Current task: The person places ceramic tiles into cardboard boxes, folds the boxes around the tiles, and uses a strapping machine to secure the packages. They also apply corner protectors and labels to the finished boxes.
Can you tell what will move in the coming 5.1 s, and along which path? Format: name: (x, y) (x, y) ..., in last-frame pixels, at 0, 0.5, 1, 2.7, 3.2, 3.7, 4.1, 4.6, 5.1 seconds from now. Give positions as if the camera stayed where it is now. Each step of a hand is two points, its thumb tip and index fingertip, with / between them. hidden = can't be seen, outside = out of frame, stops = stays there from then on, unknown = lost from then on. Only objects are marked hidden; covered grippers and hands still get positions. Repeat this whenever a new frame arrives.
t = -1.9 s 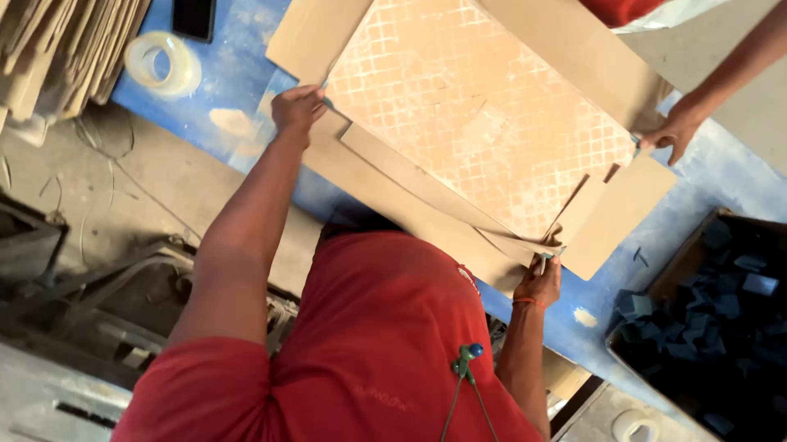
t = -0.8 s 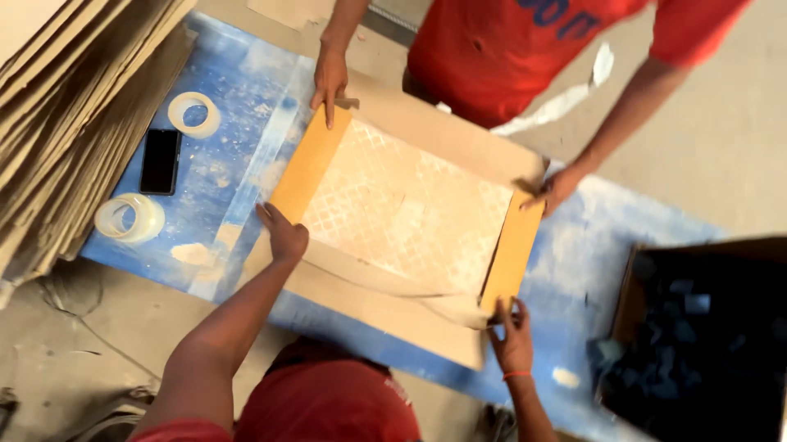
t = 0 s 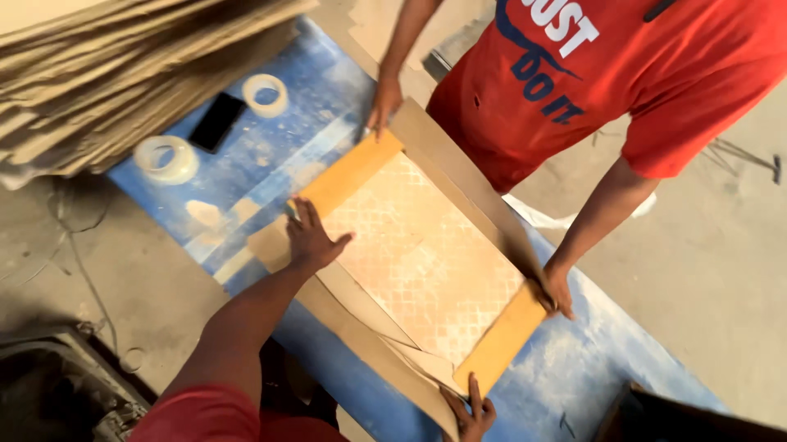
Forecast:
yellow cardboard box: (412, 260) (424, 246) (437, 260) outside outside outside outside outside outside
stack of ceramic tiles: (421, 255) (420, 259) (433, 255) outside outside outside outside outside outside
left hand: (353, 236)/(305, 199) (326, 230)/(333, 216) (327, 223)/(326, 173) unknown

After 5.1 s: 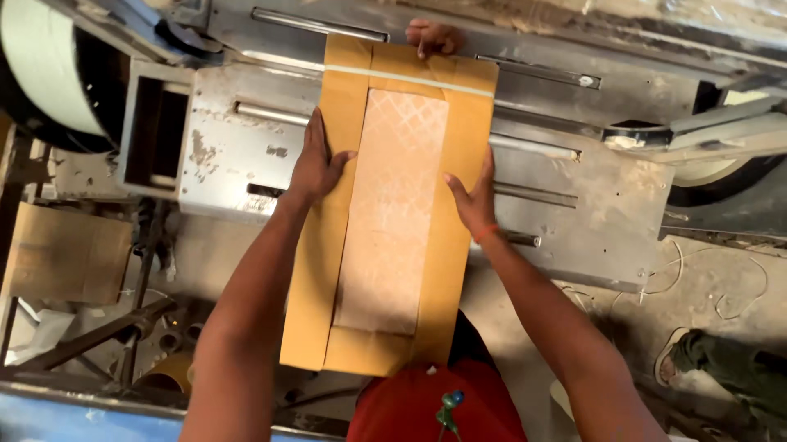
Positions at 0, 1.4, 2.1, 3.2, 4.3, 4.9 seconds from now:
yellow cardboard box: (391, 206) (408, 93) (405, 98) (361, 114) hidden hidden
stack of ceramic tiles: (391, 211) (405, 107) (403, 93) (371, 113) hidden hidden
left hand: (352, 155)/(313, 111) (319, 189)/(334, 195) (324, 196)/(298, 239) (318, 308)/(311, 302) outside outside
right hand: (447, 178)/(485, 145) (449, 175)/(483, 142) (442, 207)/(478, 179) (406, 146)/(393, 190) outside outside

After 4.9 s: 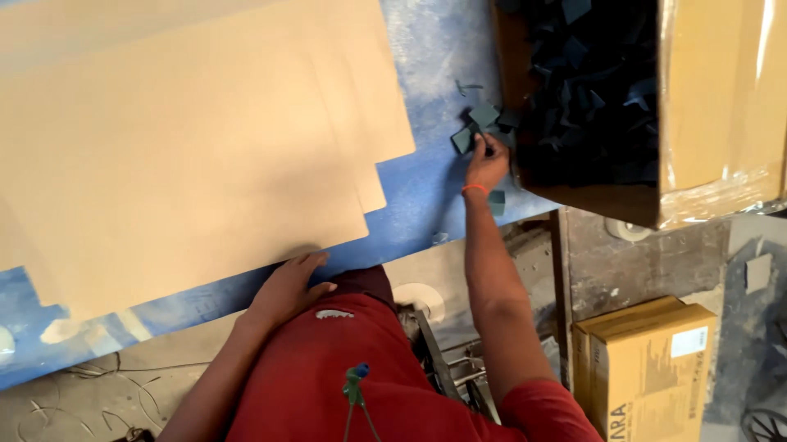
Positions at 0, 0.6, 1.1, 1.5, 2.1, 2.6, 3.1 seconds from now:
dark plastic corner protector: (465, 139) (452, 195) (360, 241) (240, 300) (196, 332) (182, 341) (151, 304)
dark plastic corner protector: (484, 115) (484, 115) (500, 102) (342, 216) (369, 258) (407, 252) (443, 214)
left hand: (329, 287)/(323, 255) (256, 305)/(247, 273) (261, 300)/(245, 275) (228, 251)/(262, 264) (191, 345)/(217, 324) (185, 358)/(201, 322) (144, 299)/(155, 281)
right hand: (479, 136)/(484, 137) (472, 193)/(478, 192) (468, 121)/(467, 125) (232, 295)/(227, 286) (260, 343)/(261, 337) (337, 342)/(333, 330) (385, 286)/(372, 264)

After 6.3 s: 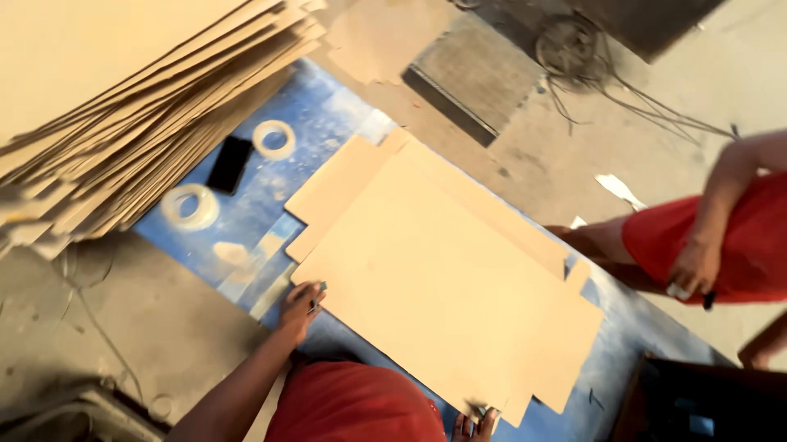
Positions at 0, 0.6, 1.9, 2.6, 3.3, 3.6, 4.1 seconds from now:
right hand: (496, 413)/(489, 407) (490, 407)/(482, 400) (484, 404)/(477, 403) stops

